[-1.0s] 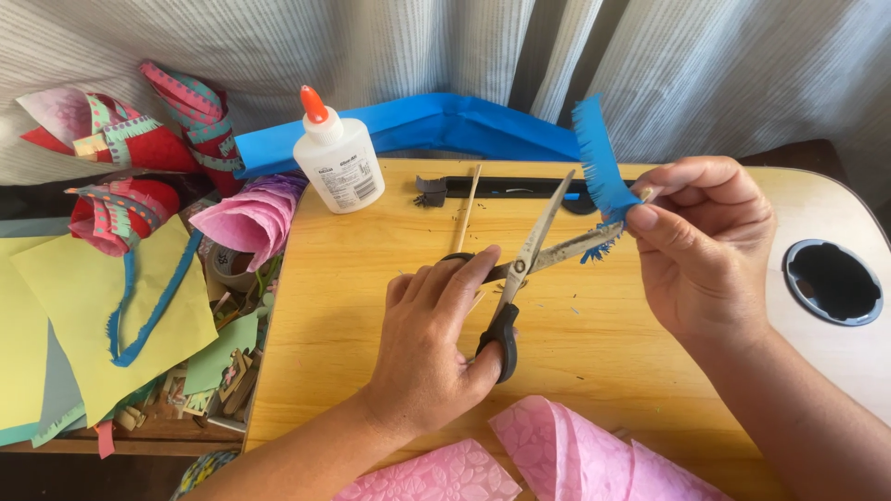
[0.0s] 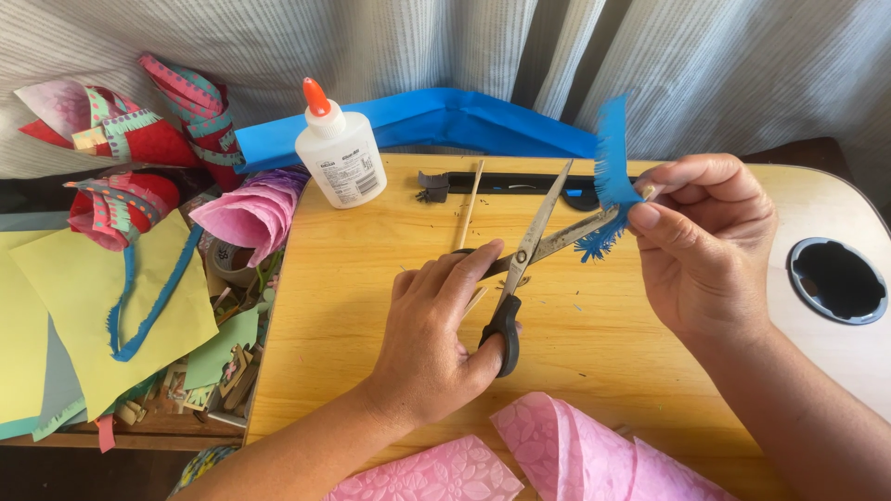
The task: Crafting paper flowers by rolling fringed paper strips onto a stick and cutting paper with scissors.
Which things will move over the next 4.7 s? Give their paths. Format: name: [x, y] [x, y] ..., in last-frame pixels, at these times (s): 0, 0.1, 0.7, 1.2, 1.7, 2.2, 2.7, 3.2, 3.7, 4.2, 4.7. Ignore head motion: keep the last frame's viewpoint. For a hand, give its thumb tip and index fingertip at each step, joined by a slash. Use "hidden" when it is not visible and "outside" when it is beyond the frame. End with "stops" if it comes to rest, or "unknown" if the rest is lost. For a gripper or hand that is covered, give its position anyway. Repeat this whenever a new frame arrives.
black-handled scissors: [519, 260] [520, 260] [531, 273] [531, 271] [532, 275] [532, 273] [531, 271] [530, 273] [532, 278] [506, 273] [383, 289]
stick wrapped in blue fringed paper: [610, 231] [610, 231] [602, 246] [565, 269] [560, 276] [557, 278] [554, 280] [554, 280] [556, 282] [568, 262] [565, 258]
short blue fringed paper strip: [611, 150] [615, 154] [586, 161] [548, 195] [538, 204] [530, 199] [516, 204] [510, 207] [515, 208] [462, 229] [462, 229]
left hand: [498, 335]/[497, 246] [508, 333]/[502, 248] [511, 344]/[519, 263] [515, 344]/[519, 260] [520, 350]/[522, 263] [521, 351]/[522, 262] [522, 349]/[524, 261] [518, 343]/[526, 263] [523, 336]/[527, 270] [505, 341]/[508, 265] [326, 328]/[346, 297]
right hand: [638, 212]/[666, 184] [638, 213]/[665, 185] [637, 214]/[654, 184] [606, 239]/[608, 208] [600, 244]/[600, 210] [598, 245]/[598, 211] [583, 252]/[591, 219] [581, 254]/[592, 222] [583, 259]/[596, 229] [596, 247]/[612, 214] [590, 239]/[599, 208]

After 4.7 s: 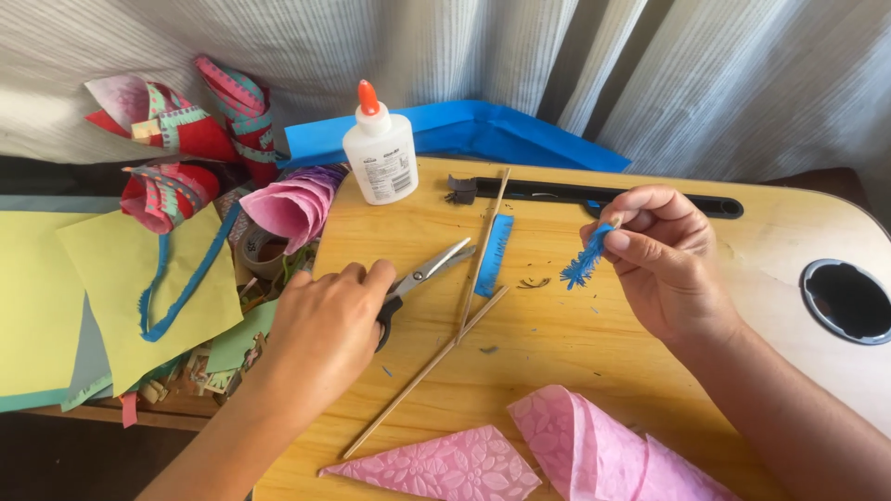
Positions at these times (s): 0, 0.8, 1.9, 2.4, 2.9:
black-handled scissors: [414, 278] [372, 298] stops
stick wrapped in blue fringed paper: [589, 256] [578, 284] [537, 312] [537, 330] [532, 280]
left hand: [357, 312]/[378, 284] [563, 275]/[562, 258] [533, 277]/[527, 282] [530, 285]/[519, 289] [533, 258]/[544, 274]
right hand: [613, 240]/[623, 212] [593, 284]/[606, 221] [572, 278]/[564, 278] [562, 296]/[573, 269] [582, 265]/[602, 226]

